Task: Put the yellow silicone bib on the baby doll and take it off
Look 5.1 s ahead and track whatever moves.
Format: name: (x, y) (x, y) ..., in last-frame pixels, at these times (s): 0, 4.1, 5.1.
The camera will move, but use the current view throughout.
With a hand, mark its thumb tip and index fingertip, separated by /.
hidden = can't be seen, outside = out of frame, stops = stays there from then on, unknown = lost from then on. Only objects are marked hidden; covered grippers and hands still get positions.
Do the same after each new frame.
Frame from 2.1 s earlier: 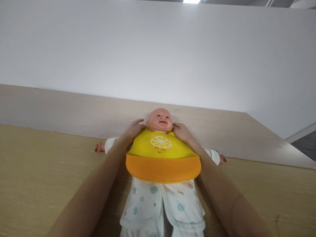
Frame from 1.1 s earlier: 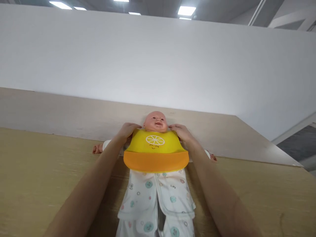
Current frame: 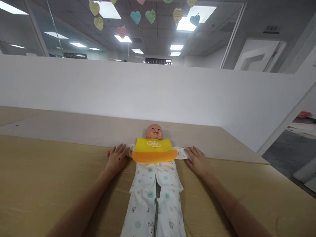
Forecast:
left hand: (123, 156)/(130, 149) outside outside
right hand: (188, 159)/(185, 151) (179, 190)/(176, 181) (184, 220)/(181, 207)

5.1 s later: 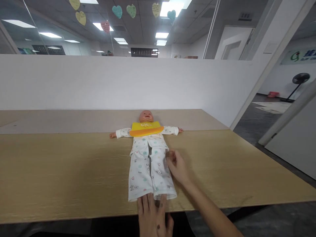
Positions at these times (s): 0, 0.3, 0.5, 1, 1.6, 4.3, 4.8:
yellow silicone bib with orange pocket: (146, 128) (146, 128) (146, 128) (146, 128) (146, 128) hidden (149, 202)
baby doll in white pajamas: (148, 140) (148, 140) (148, 140) (148, 140) (148, 140) hidden (149, 215)
left hand: (167, 214)/(163, 194) (169, 215)/(164, 196) (169, 216)/(165, 197) (139, 170)/(141, 164) (135, 118)/(136, 120) unknown
right hand: (169, 161)/(167, 156) (171, 195)/(162, 186) (172, 193)/(164, 188) (172, 157)/(168, 159) (157, 118)/(154, 121) unknown

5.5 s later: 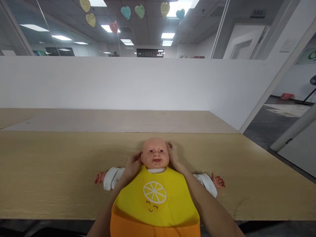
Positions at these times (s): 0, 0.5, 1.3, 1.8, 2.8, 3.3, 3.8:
yellow silicone bib with orange pocket: (155, 207) (154, 207) (155, 206) (154, 206) (235, 145) (230, 156) (228, 163)
left hand: (146, 159)/(150, 154) (143, 161)/(149, 159) (140, 155)/(139, 146) (143, 163)/(142, 146) (125, 201)/(130, 202) (125, 203)/(129, 200) (125, 204)/(129, 200)
right hand: (164, 144)/(166, 148) (164, 145)/(164, 149) (172, 142)/(170, 140) (148, 165)/(146, 157) (241, 99)/(243, 98) unknown

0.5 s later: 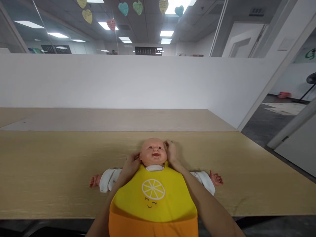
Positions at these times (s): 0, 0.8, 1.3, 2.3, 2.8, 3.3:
yellow silicone bib with orange pocket: (153, 205) (154, 204) (152, 205) (233, 143) (228, 154) (226, 160)
left hand: (143, 159)/(148, 157) (139, 153)/(138, 145) (142, 161)/(141, 145) (124, 199)/(129, 200) (125, 202)/(128, 199) (125, 203)/(128, 199)
right hand: (163, 144)/(163, 148) (171, 140)/(169, 138) (147, 163)/(145, 155) (240, 96)/(241, 96) unknown

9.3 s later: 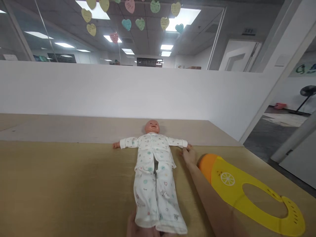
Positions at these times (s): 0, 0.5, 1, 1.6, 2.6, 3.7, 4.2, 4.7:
yellow silicone bib with orange pocket: (235, 183) (235, 183) (235, 183) (235, 183) (235, 183) (227, 175) (261, 222) (182, 173)

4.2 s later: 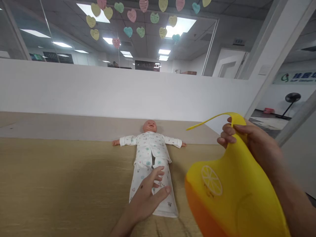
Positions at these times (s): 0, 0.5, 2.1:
yellow silicone bib with orange pocket: (230, 188) (175, 159) (150, 143)
right hand: (232, 128)/(231, 123) (196, 119)/(194, 113) (159, 128)/(158, 125)

